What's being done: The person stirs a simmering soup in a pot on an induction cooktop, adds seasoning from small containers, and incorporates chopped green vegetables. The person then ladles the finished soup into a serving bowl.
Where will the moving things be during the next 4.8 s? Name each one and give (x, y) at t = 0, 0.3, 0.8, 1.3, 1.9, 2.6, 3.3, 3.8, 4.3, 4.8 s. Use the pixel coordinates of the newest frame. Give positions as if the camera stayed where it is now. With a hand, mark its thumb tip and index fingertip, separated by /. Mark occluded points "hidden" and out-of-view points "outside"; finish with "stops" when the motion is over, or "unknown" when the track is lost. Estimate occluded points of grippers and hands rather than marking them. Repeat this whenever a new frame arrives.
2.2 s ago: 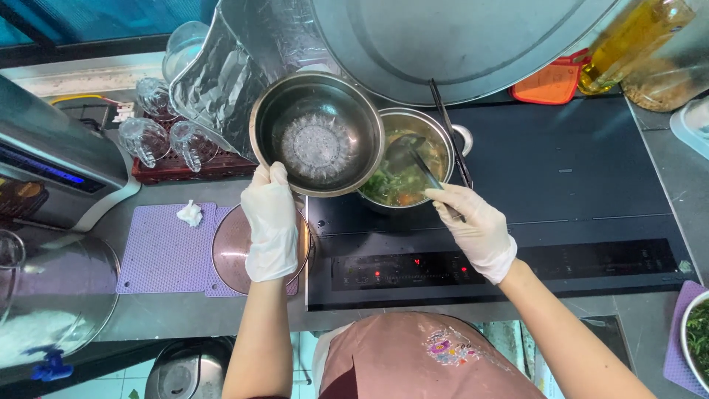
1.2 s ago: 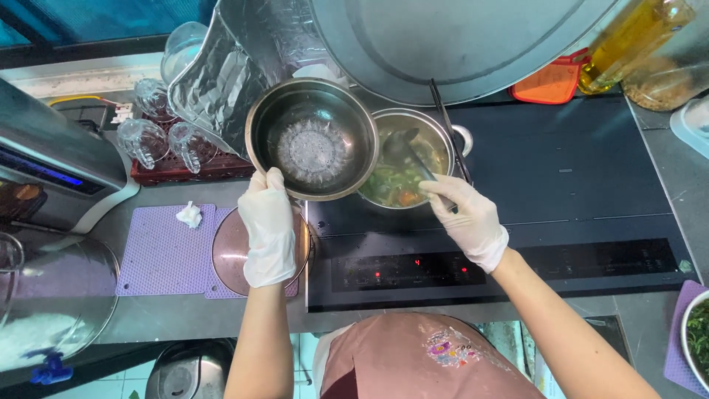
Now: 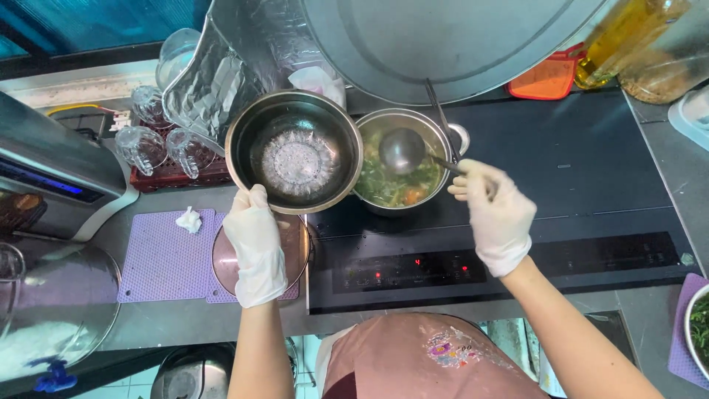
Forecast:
stainless steel bowl: (294, 152) (294, 154) (289, 162) (291, 162) (288, 163) (281, 164) stops
metal ladle: (419, 155) (423, 163) (421, 158) (419, 158) (405, 150) (378, 154) (372, 171) (405, 188) (428, 182) (430, 180)
left hand: (261, 192)/(266, 195) (262, 194)/(268, 196) (259, 202)/(264, 203) (258, 198)/(266, 203) (257, 201)/(263, 205) (250, 200)/(257, 202) stops
right hand: (470, 174)/(462, 166) (459, 150)/(457, 156) (456, 138)/(456, 145) (457, 132)/(456, 141) (427, 125)/(428, 134) (395, 139)/(397, 147) (389, 169)/(389, 174) (463, 164)/(449, 172) (481, 181)/(471, 185) (451, 188)/(454, 187)

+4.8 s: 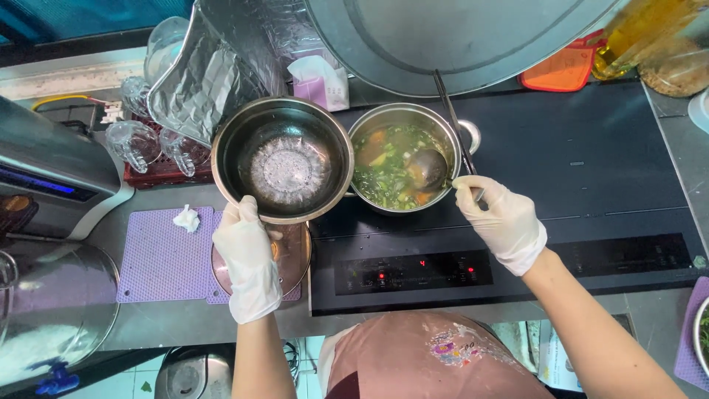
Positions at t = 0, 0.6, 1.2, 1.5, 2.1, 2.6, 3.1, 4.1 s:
metal ladle: (439, 176) (442, 178) (445, 167) (442, 171) (426, 140) (436, 179) (425, 175) (423, 168)
right hand: (461, 185)/(465, 184) (476, 183)/(473, 182) (503, 152)/(492, 152) (489, 139)/(477, 147) (460, 185)/(450, 175) (487, 149)/(480, 163) (463, 147)/(458, 165) (464, 140)/(458, 159)

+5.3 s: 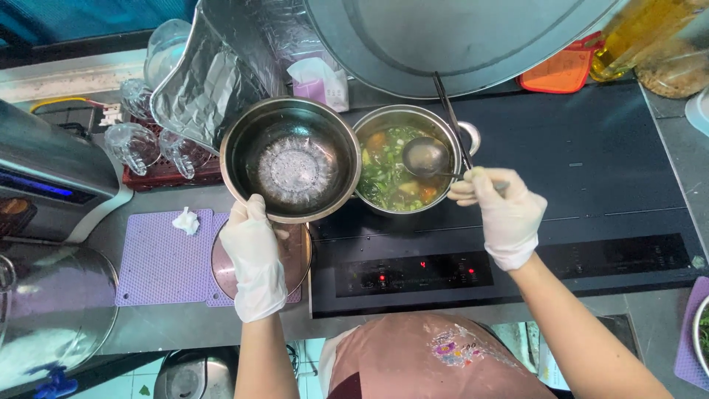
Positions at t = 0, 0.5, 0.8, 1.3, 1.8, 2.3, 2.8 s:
metal ladle: (439, 166) (439, 174) (437, 173) (436, 168) (436, 162) (427, 150) (411, 141)
right hand: (476, 170)/(468, 178) (471, 176)/(466, 182) (476, 173)/(469, 180) (482, 157)/(472, 168) (479, 142)/(471, 156) (465, 114)/(458, 131) (429, 99)/(427, 118)

